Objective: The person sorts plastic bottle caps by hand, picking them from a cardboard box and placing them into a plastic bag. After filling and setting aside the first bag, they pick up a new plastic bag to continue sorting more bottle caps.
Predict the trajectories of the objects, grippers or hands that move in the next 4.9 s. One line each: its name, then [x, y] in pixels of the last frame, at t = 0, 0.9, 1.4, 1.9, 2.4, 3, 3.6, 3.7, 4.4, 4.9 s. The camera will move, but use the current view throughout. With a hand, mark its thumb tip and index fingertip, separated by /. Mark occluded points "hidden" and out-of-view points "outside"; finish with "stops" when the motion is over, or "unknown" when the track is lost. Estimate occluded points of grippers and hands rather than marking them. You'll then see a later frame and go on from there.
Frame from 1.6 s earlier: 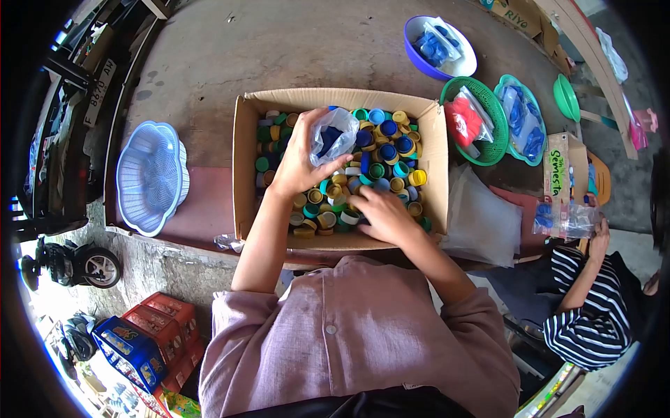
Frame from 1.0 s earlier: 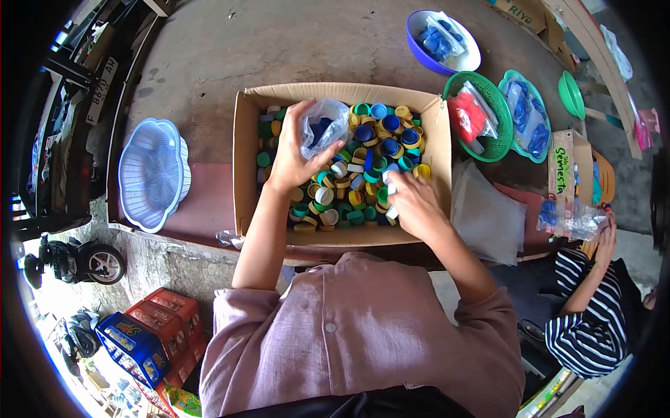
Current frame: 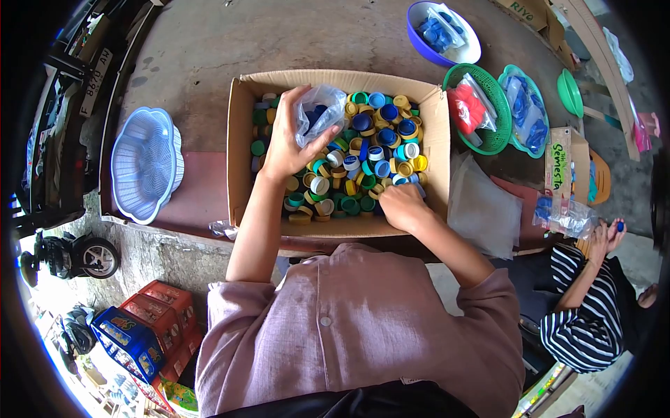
clear plastic bag of blue caps: [319, 114] [315, 113] [314, 112] [313, 111] [310, 109] [311, 107] [322, 113] [322, 113] [320, 115] [279, 109]
right hand: [393, 203]/[393, 204] [337, 191]/[337, 185] [319, 203]/[308, 196] [318, 188]/[306, 185] [339, 182]/[323, 178] [323, 214]/[310, 193] [341, 157]/[353, 128] [344, 156]/[355, 126] [325, 117]/[334, 105] [314, 205]/[311, 197]

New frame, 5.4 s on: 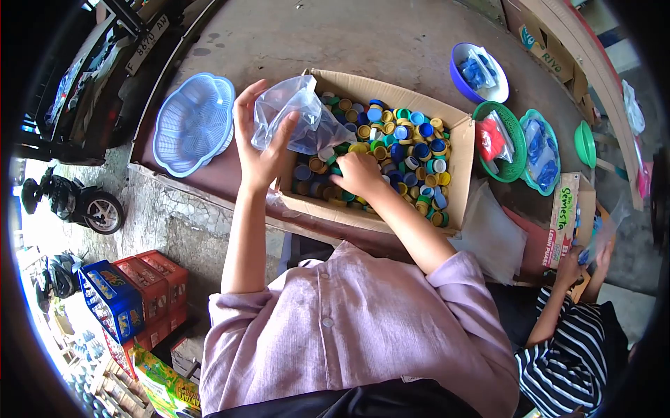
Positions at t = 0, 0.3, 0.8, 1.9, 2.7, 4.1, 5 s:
clear plastic bag of blue caps: [298, 117] [295, 122] [352, 125] [433, 159] [433, 152] [417, 211] [415, 204]
left hand: [298, 112]/[268, 83] [293, 114]/[262, 85] [363, 135]/[336, 86] [379, 141]/[387, 102] [413, 159]/[409, 145] [398, 207]/[406, 190] [373, 189]/[375, 174]
right hand: [337, 180]/[346, 168] [339, 178]/[344, 156] [421, 158]/[433, 141] [454, 159]/[456, 156] [467, 159]/[484, 130] [438, 216]/[437, 210] [470, 209]/[473, 182]

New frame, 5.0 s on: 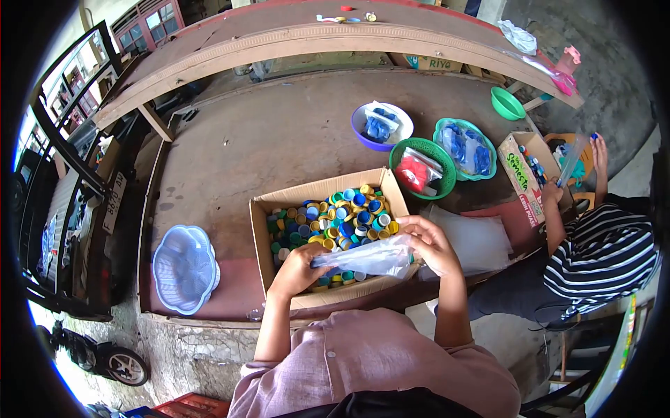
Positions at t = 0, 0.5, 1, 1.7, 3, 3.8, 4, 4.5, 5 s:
clear plastic bag of blue caps: [364, 258] [366, 252] [366, 242] [326, 203] [325, 216] [324, 216] [331, 198] [346, 186] [345, 201]
left hand: [331, 264]/[328, 253] [326, 250]/[327, 240] [325, 252]/[321, 244] [322, 231]/[317, 230] [294, 195]/[291, 196] [322, 259]/[324, 222] [334, 235]/[336, 226] [332, 214]/[332, 213] [331, 215]/[333, 218]
right hand: [403, 238]/[397, 218] [407, 243]/[404, 233] [433, 226]/[440, 211] [390, 208]/[399, 184] [362, 191]/[362, 187] [348, 235]/[341, 233] [354, 211]/[347, 210] [363, 201]/[356, 202] [366, 206]/[359, 209]

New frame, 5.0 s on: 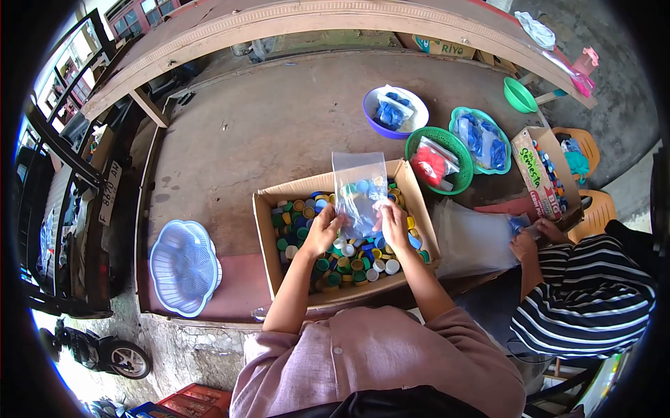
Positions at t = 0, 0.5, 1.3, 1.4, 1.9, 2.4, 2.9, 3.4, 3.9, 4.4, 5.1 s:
clear plastic bag of blue caps: [359, 195] [358, 205] [356, 213] [355, 211] [353, 209] [358, 208] [357, 208] [355, 207] [329, 210] stops
left hand: [343, 211]/[345, 214] [339, 205]/[343, 213] [336, 200]/[341, 211] [334, 199]/[340, 211] [329, 197]/[334, 205] [336, 202]/[335, 201] [348, 209]/[347, 205] [328, 197]/[335, 206] [305, 204]/[311, 215] [302, 205]/[310, 217] [300, 206]/[296, 204]
right hand: [382, 201]/[373, 204] [382, 199]/[378, 204] [380, 203]/[382, 204] [377, 204]/[378, 205] [374, 203]/[375, 204] [365, 206]/[362, 205] [373, 199]/[370, 199] [375, 198]/[373, 196] [355, 204]/[355, 200] [345, 196]/[348, 201] [355, 195]/[356, 190]

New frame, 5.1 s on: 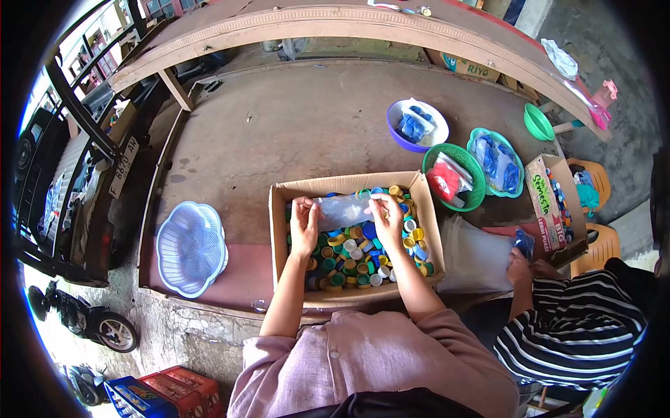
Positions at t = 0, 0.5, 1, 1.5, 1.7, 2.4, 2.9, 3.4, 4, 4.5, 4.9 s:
clear plastic bag of blue caps: [343, 211] [337, 217] [337, 229] [335, 227] [336, 229] [337, 220] [334, 222] [339, 226] [336, 228] stops
left hand: [317, 203]/[313, 201] [309, 221]/[307, 219] [320, 249]/[319, 232] [311, 236]/[306, 224] [315, 243]/[315, 235] [310, 223]/[309, 221] [304, 238]/[299, 232] [315, 241]/[312, 237] [306, 246]/[299, 234] [311, 253]/[306, 238] [309, 253]/[305, 238]
right hand: [371, 199]/[372, 195] [368, 217]/[363, 209] [364, 229]/[360, 221] [364, 230]/[360, 220] [364, 230]/[361, 223] [360, 210]/[360, 201] [365, 231]/[371, 211] [371, 245]/[382, 223] [369, 247]/[370, 241] [365, 250]/[368, 235] [364, 255]/[369, 234]

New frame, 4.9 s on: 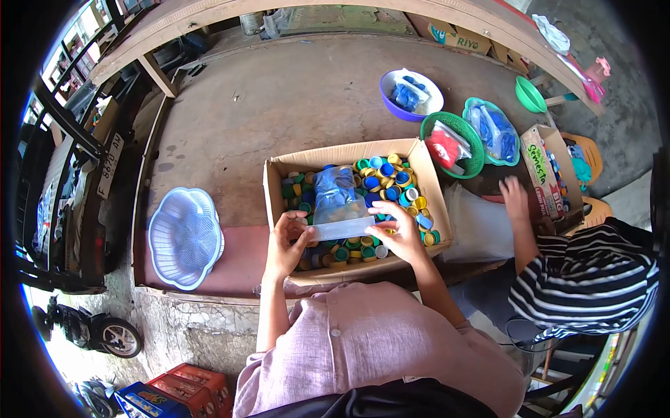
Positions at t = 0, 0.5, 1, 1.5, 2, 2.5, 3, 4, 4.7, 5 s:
left hand: [313, 227]/[306, 212] [311, 226]/[305, 212] [327, 239]/[321, 224] [326, 235]/[328, 227] [319, 229]/[315, 215] [317, 233]/[317, 225] [319, 231]/[318, 224] [319, 231]/[318, 227] [320, 230]/[319, 225] [318, 220]/[318, 219]
right hand: [370, 225]/[374, 203] [372, 221]/[372, 204] [374, 219]/[371, 217] [374, 226]/[371, 217] [375, 220]/[377, 214] [370, 231]/[369, 219] [373, 218]/[372, 213] [366, 217]/[366, 214] [364, 216]/[366, 212] [363, 210]/[365, 207]

